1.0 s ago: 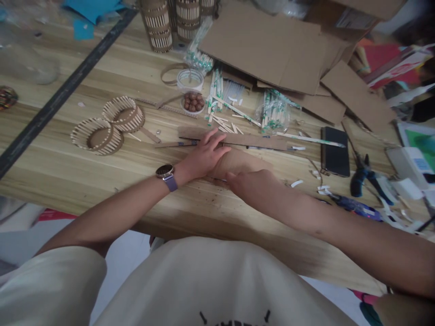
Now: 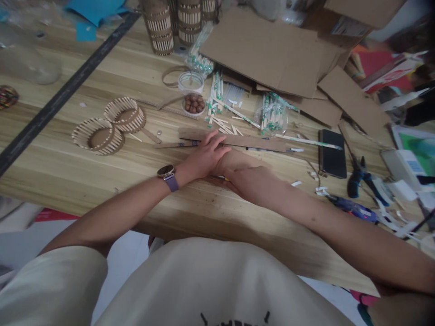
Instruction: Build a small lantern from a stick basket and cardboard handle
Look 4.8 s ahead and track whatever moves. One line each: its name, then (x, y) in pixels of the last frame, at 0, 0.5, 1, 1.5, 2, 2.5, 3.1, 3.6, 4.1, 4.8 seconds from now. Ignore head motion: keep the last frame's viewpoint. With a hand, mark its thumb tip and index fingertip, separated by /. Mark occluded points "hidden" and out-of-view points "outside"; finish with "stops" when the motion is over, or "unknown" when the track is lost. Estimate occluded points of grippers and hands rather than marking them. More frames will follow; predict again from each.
yellow and black utility knife: (224, 179) (236, 185) (247, 191) (238, 187) (227, 184) (219, 180) (213, 179) (212, 179) (241, 186) (212, 178)
left hand: (218, 155)/(229, 150) (219, 155)/(229, 150) (219, 154)/(229, 151) (218, 154)/(228, 151) (213, 159)/(220, 150) (200, 180)/(204, 176) (202, 181)/(207, 175) (202, 180)/(207, 177) (202, 180)/(206, 177) (199, 179)/(208, 175)
right hand: (228, 180)/(231, 181) (234, 178)/(229, 180) (257, 192)/(248, 187) unknown

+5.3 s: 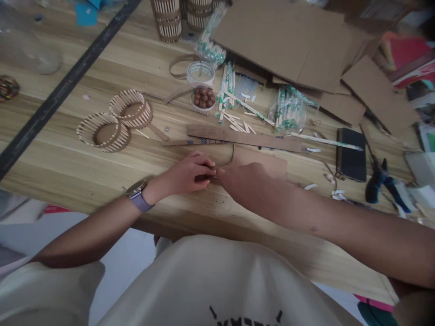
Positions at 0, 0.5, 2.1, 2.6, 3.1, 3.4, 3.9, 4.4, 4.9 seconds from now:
yellow and black utility knife: (214, 177) hidden (341, 242) (274, 197) (243, 166) (236, 164) (233, 162) (255, 180) (250, 177)
notched cardboard piece with printed numbers: (248, 160) (248, 160) (263, 185) (206, 174) (212, 175) stops
left hand: (208, 178)/(215, 178) (212, 180)/(215, 178) (240, 208)/(236, 190) (262, 210)/(244, 213) (219, 142)/(218, 124) (222, 147)/(222, 128) stops

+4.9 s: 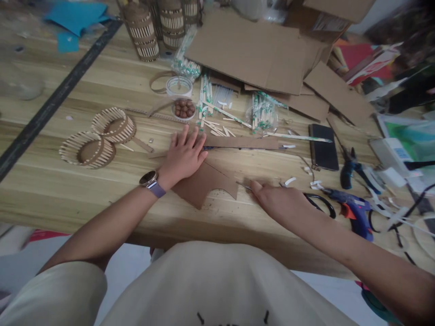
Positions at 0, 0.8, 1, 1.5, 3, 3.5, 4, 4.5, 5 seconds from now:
yellow and black utility knife: (232, 178) (224, 174) (217, 168) (235, 180) (273, 173) (273, 173) (268, 172) (260, 190) (273, 209)
left hand: (205, 153)/(205, 136) (206, 153)/(205, 135) (207, 153)/(205, 135) (206, 153)/(205, 135) (193, 211)/(189, 210) (191, 205)/(198, 204) (196, 207)/(199, 208) (194, 207)/(201, 203) (208, 198)/(204, 201)

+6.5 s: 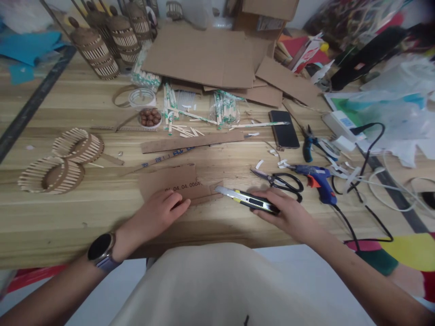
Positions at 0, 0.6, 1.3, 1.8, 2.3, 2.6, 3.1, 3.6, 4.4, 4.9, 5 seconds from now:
yellow and black utility knife: (250, 200) (242, 184) (243, 184) (241, 184) (241, 185) (240, 184) (241, 189) (236, 193) (235, 191) (230, 196) (229, 199)
notched cardboard piece with printed numbers: (177, 186) (173, 181) (171, 183) (171, 184) (174, 193) stops
left hand: (176, 205)/(188, 202) (174, 200)/(195, 192) (175, 200)/(194, 191) (183, 201)/(195, 193) (200, 194)/(216, 180) (200, 195)/(216, 179) (200, 193)/(217, 179) (200, 192)/(216, 179) (199, 198)/(211, 176) stops
right hand: (255, 210)/(248, 197) (248, 192)/(240, 177) (249, 195)/(243, 179) (247, 194)/(242, 178) (247, 192)/(241, 178) (247, 194)/(242, 178) (247, 198)/(242, 182) (240, 202)/(235, 184) (242, 198)/(234, 182) (237, 208)/(232, 190) (237, 210)/(232, 191)

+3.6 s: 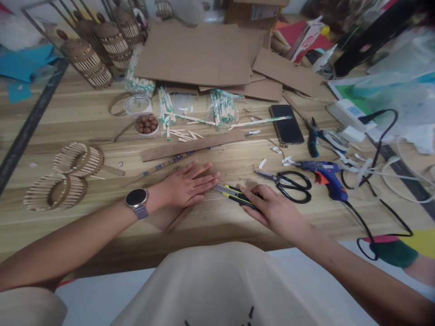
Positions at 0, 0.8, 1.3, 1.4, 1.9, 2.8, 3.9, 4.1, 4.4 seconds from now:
yellow and black utility knife: (239, 197) (239, 194) (234, 200) (234, 203) (227, 213) (237, 210) (228, 213) (226, 211) (228, 200)
notched cardboard piece with printed numbers: (175, 201) (175, 201) (175, 201) (175, 201) (175, 201) (181, 203) (180, 202) (180, 202) (182, 193)
left hand: (203, 196)/(219, 182) (202, 204)/(213, 179) (202, 203)/(213, 182) (202, 203)/(214, 182) (201, 199)/(213, 181) (201, 197)/(210, 192) (206, 188)/(205, 184) (199, 221)/(209, 194) (200, 218)/(211, 184)
right hand: (245, 205)/(238, 186) (246, 200)/(237, 183) (242, 212)/(236, 193) (242, 214)/(235, 194) (241, 224)/(231, 205) (245, 221)/(239, 201) (235, 220)/(227, 202) (232, 220)/(225, 202) (235, 208)/(226, 191)

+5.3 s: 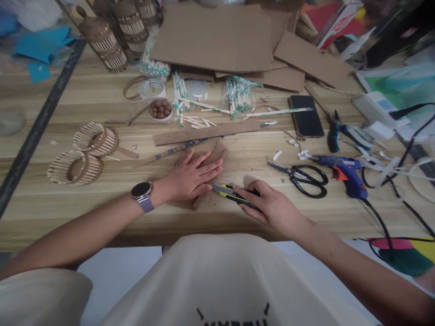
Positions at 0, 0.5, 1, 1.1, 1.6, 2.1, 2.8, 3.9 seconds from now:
yellow and black utility knife: (237, 196) (232, 204) (227, 209) (227, 209) (226, 213) (298, 203) (289, 146) (298, 141)
notched cardboard piece with printed numbers: (194, 178) (194, 178) (194, 178) (194, 178) (194, 178) (194, 170) (195, 168) (233, 38)
left hand: (213, 188)/(225, 170) (212, 185)/(224, 170) (212, 186)/(223, 169) (212, 186)/(223, 169) (211, 188)/(222, 169) (207, 184)/(199, 181) (186, 184)/(189, 191) (150, 170)/(155, 172)
right hand: (244, 205)/(233, 188) (243, 212)/(230, 196) (242, 217)/(228, 203) (242, 218)/(228, 204) (243, 223)/(230, 207) (302, 203)/(294, 203) (292, 149)/(292, 150) (258, 94)/(260, 64)

